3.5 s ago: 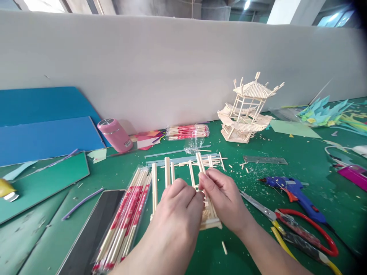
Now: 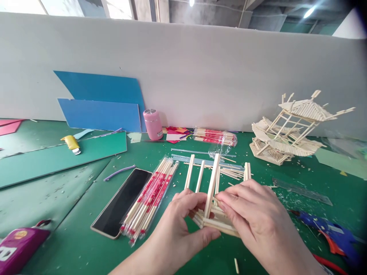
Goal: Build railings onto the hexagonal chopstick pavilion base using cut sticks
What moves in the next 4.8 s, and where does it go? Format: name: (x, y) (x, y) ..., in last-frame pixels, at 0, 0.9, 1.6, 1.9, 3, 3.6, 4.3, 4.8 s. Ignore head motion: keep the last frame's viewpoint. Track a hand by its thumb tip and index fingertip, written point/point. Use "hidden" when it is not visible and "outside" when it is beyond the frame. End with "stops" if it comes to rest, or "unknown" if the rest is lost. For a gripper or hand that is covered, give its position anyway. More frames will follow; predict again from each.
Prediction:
left hand: (218, 232)/(212, 206) (217, 230)/(210, 204) (217, 231)/(210, 204) (217, 230)/(211, 204) (200, 222)/(200, 199) (210, 229)/(207, 206) (211, 233)/(208, 208) (208, 233)/(206, 207)
right hand: (228, 199)/(218, 206) (226, 201)/(217, 204) (227, 200)/(216, 206) (227, 200)/(216, 206) (257, 208)/(252, 196) (218, 198)/(210, 203) (217, 199)/(212, 204) (215, 200)/(211, 206)

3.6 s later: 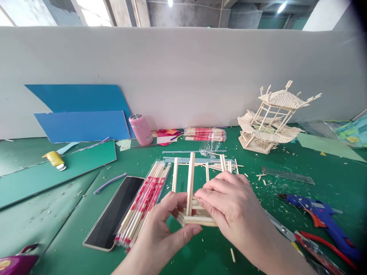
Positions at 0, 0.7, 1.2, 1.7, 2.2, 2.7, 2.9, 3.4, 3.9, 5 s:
hexagonal chopstick pavilion base: (198, 205) (199, 206) (197, 206) (197, 204) (202, 203) (200, 198) (196, 199) (192, 203) (205, 201) (195, 236)
left hand: (200, 225)/(197, 204) (200, 229)/(197, 206) (198, 230)/(196, 205) (196, 225)/(194, 201) (183, 218)/(185, 195) (173, 203)/(173, 186) (165, 196)/(168, 183) (162, 195)/(169, 183) (176, 214)/(178, 195) outside/(183, 258)
right hand: (204, 195)/(197, 201) (204, 196)/(199, 201) (202, 197)/(198, 203) (206, 195)/(199, 195) (232, 222)/(239, 185) (222, 215)/(230, 184) (213, 221)/(228, 186) (207, 223)/(225, 186) (231, 215)/(231, 188) (248, 207)/(240, 196)

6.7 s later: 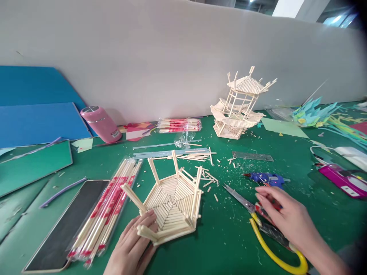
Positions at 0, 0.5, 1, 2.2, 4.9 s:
hexagonal chopstick pavilion base: (171, 205) (172, 199) stops
left hand: (154, 244)/(160, 227) (157, 232)/(160, 217) (155, 227)/(159, 218) (157, 235)/(163, 227) outside
right hand: (260, 197)/(256, 192) (211, 176)/(213, 180) (207, 180)/(206, 175) (216, 214)/(213, 210) unknown

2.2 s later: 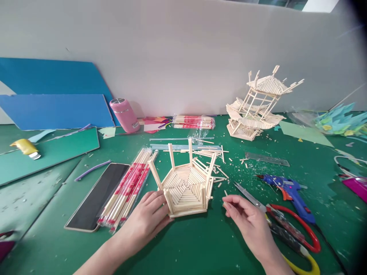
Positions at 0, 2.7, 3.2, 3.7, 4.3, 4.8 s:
hexagonal chopstick pavilion base: (185, 186) (187, 187) (187, 187) (187, 187) (186, 178) (186, 178)
blue hot glue gun: (289, 189) hidden (315, 180) (299, 221) (234, 181) (267, 207)
left hand: (171, 216)/(176, 210) (256, 272)/outside (220, 233)/(220, 246) (173, 232)/(179, 232) (178, 212)/(185, 213) (181, 211)/(186, 211)

